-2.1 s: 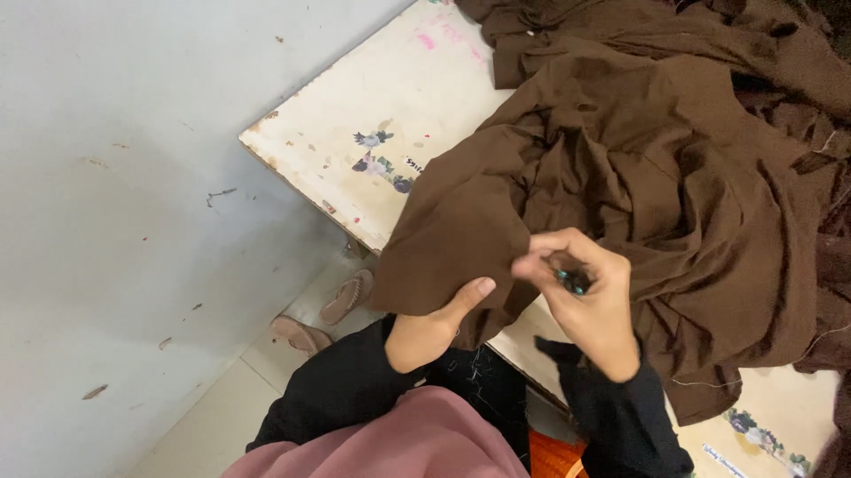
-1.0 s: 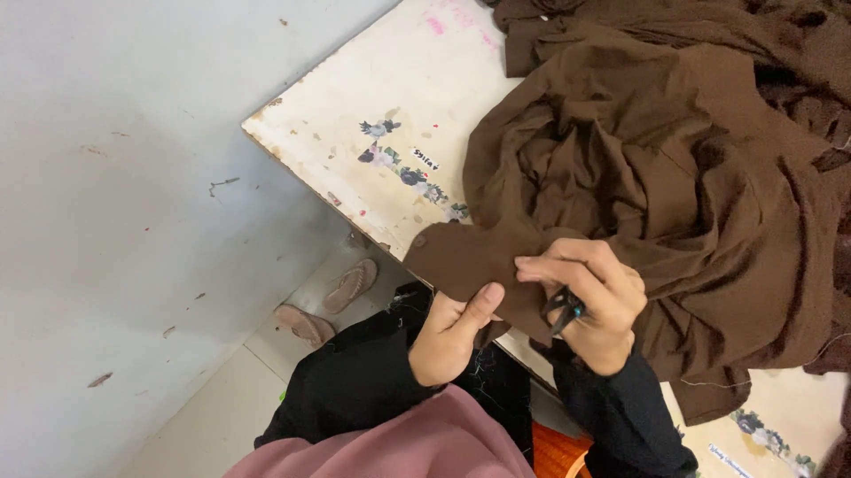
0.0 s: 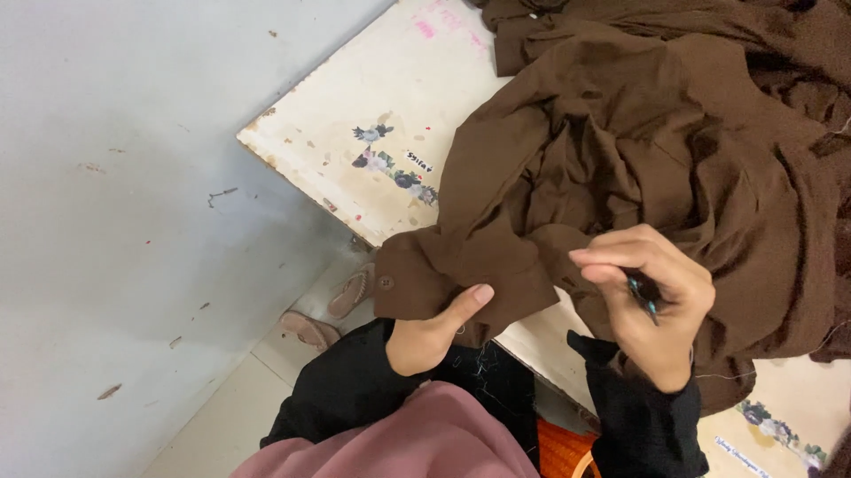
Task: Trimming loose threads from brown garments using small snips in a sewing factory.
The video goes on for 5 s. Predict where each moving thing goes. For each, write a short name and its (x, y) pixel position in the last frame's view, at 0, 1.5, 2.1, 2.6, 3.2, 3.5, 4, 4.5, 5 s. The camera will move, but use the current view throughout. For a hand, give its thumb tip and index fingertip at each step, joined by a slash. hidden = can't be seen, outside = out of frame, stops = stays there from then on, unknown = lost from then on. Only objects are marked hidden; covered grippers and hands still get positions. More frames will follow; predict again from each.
brown long-sleeved shirt: (622, 186) (638, 190) (608, 188) (602, 163) (579, 158) (590, 162) (599, 165) (603, 178) (613, 186)
black and teal thread snips: (644, 296) (622, 280) (553, 310) (487, 307) (501, 313) (489, 298) (507, 319) (553, 329) (504, 346)
left hand: (486, 289)/(488, 249) (472, 278)/(469, 241) (473, 298)/(484, 268) (434, 300)/(436, 270) (418, 303)/(410, 267) (424, 304)/(423, 281) (434, 312)/(427, 273) (455, 306)/(469, 270) (468, 342)/(493, 300)
right hand: (569, 258)/(568, 262) (556, 255)/(560, 265) (530, 274)/(519, 261) (487, 261)/(469, 272) (485, 319)/(504, 293) (467, 302)/(483, 289) (468, 313)/(491, 291) (523, 327)/(560, 303) (483, 340)/(496, 335)

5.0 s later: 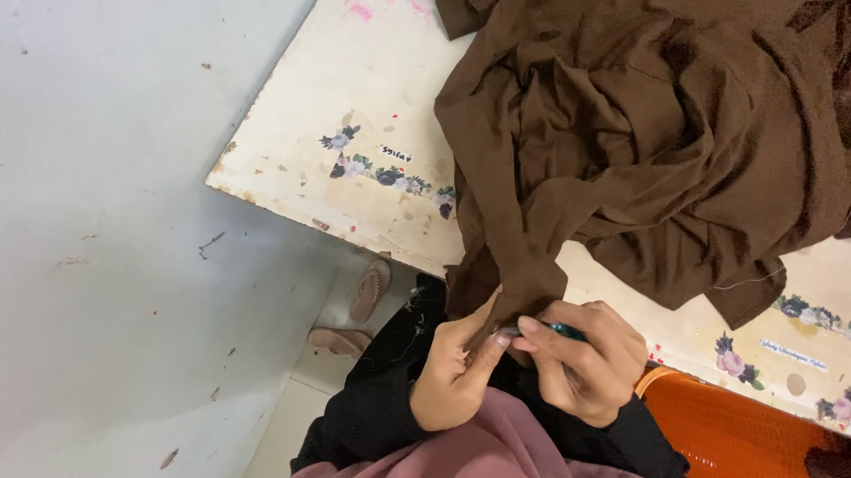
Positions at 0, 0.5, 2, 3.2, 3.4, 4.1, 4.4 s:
brown long-sleeved shirt: (612, 135) (636, 140) (636, 141) (642, 151) (644, 153) (637, 151) (634, 151)
black and teal thread snips: (543, 331) (567, 323) (588, 365) (603, 392) (586, 376) (598, 352) (638, 355)
left hand: (504, 335)/(517, 284) (507, 331)/(532, 293) (506, 346)/(536, 309) (485, 326)/(491, 293) (501, 338)/(493, 289) (498, 324)/(475, 339) (503, 318)/(519, 289)
right hand: (518, 329)/(532, 323) (549, 334)/(558, 316) (566, 325)/(564, 330) (559, 353)/(563, 325) (557, 313)/(557, 312) (551, 330)/(550, 325) (595, 340)/(588, 351)

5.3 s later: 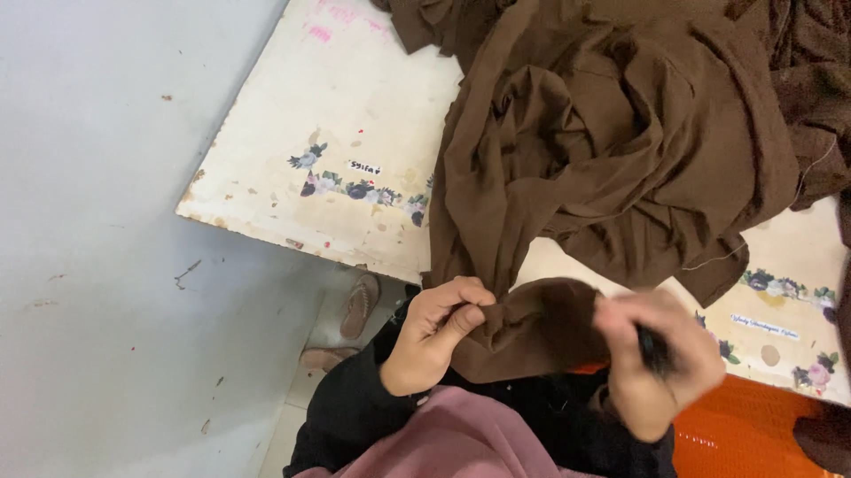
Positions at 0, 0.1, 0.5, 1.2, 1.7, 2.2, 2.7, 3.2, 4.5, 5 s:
black and teal thread snips: (653, 349) (619, 372) (559, 372) (686, 315) (765, 375) (545, 322) (579, 322) (594, 306) (576, 301) (672, 281)
left hand: (480, 309)/(494, 317) (483, 308)/(497, 319) (499, 320)/(507, 318) (486, 303)/(497, 308) (483, 298)/(492, 301) (491, 302)/(506, 308) (499, 308)/(511, 311) (503, 312)/(505, 317) (482, 301)/(512, 279) (474, 285)/(469, 290)
right hand: (597, 302)/(592, 304) (554, 337)/(554, 322) (513, 322)/(520, 307) (669, 266)/(693, 263) (747, 352)/(747, 377) (517, 324)/(525, 310) (532, 337)/(545, 290) (561, 310)/(551, 335) (524, 324)/(537, 271) (652, 284)/(627, 258)

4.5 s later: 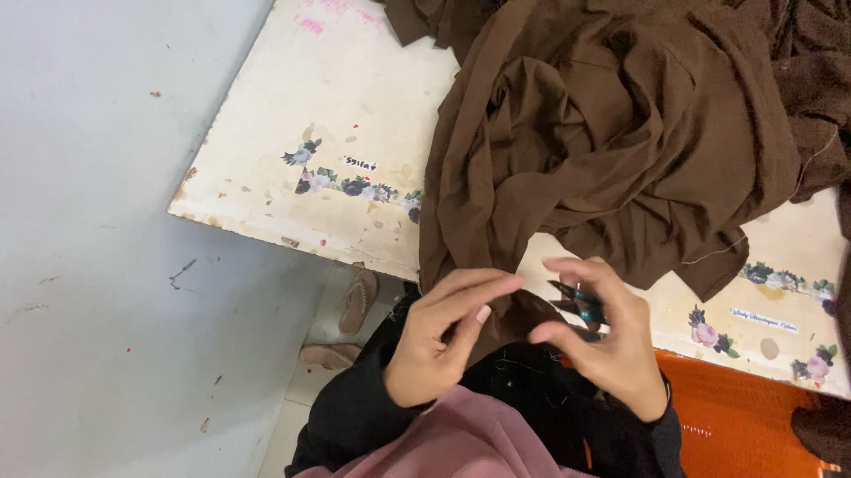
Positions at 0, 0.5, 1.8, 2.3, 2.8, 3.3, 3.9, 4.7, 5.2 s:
brown long-sleeved shirt: (580, 143) (584, 147) (597, 139) (606, 141) (595, 141) (598, 139) (598, 141) (594, 139) (606, 140)
black and teal thread snips: (580, 303) (675, 280) (651, 301) (580, 311) (584, 308) (559, 314) (568, 313) (578, 297) (577, 352)
left hand: (484, 305)/(516, 282) (475, 285)/(470, 291) (483, 323)/(492, 294) (504, 324)/(508, 311) (476, 324)/(473, 278) (488, 335)/(492, 297) (483, 321)/(471, 278) (442, 307)/(488, 272) (483, 322)/(478, 329)
right hand: (527, 326)/(540, 273) (656, 284)/(630, 257) (605, 276)/(640, 247) (568, 296)/(543, 301) (584, 344)/(571, 280) (539, 317)/(556, 308) (527, 285)/(527, 299) (536, 278)/(538, 287) (528, 313)/(534, 295)

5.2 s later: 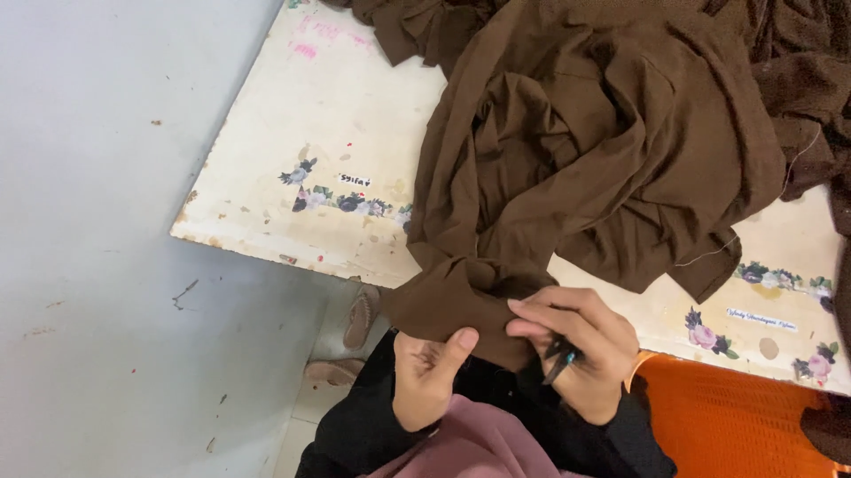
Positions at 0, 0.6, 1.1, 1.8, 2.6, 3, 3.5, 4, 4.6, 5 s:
black and teal thread snips: (560, 357) (707, 330) (567, 347) (604, 305) (634, 317) (616, 292) (600, 349) (591, 359) (563, 340) (594, 350)
left hand: (471, 331)/(467, 339) (452, 326)/(447, 294) (458, 332)/(460, 300) (425, 329)/(410, 287) (430, 298)/(449, 265) (421, 303)/(433, 307) (485, 336)/(466, 364) (511, 334)/(507, 316) (506, 317)/(502, 277) (492, 315)/(489, 311)
right hand: (512, 321)/(516, 303) (677, 343)/(662, 363) (518, 303)/(514, 305) (579, 284)/(558, 270) (598, 329)/(575, 290) (585, 271)/(596, 254) (561, 316)/(567, 313) (569, 336)/(547, 336) (507, 342)/(521, 294) (538, 337)/(544, 334)

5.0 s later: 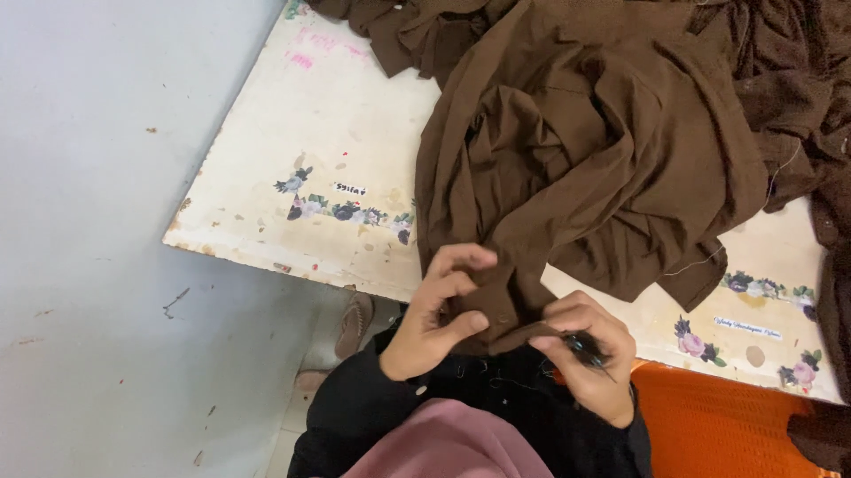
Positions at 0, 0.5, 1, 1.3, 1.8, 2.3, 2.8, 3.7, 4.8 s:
brown long-sleeved shirt: (569, 162) (573, 159) (572, 161) (570, 161) (571, 163) (574, 163) (561, 164) (530, 151) (527, 146)
black and teal thread snips: (586, 352) (569, 364) (563, 342) (549, 325) (542, 327) (596, 314) (581, 335) (535, 320) (512, 184)
left hand: (487, 317)/(484, 314) (489, 315)/(451, 323) (499, 340)/(480, 320) (502, 335)/(481, 303) (486, 329)/(471, 301) (484, 330)/(483, 283) (444, 312)/(459, 339) (340, 238)/(305, 206) (423, 268)/(442, 237)
right hand: (532, 339)/(538, 337) (535, 327)/(513, 325) (522, 315)/(509, 311) (510, 303)/(507, 316) (512, 313)/(501, 319) (560, 307)/(554, 317) (537, 311)/(530, 304) (509, 290)/(505, 292) (503, 163)/(503, 146)

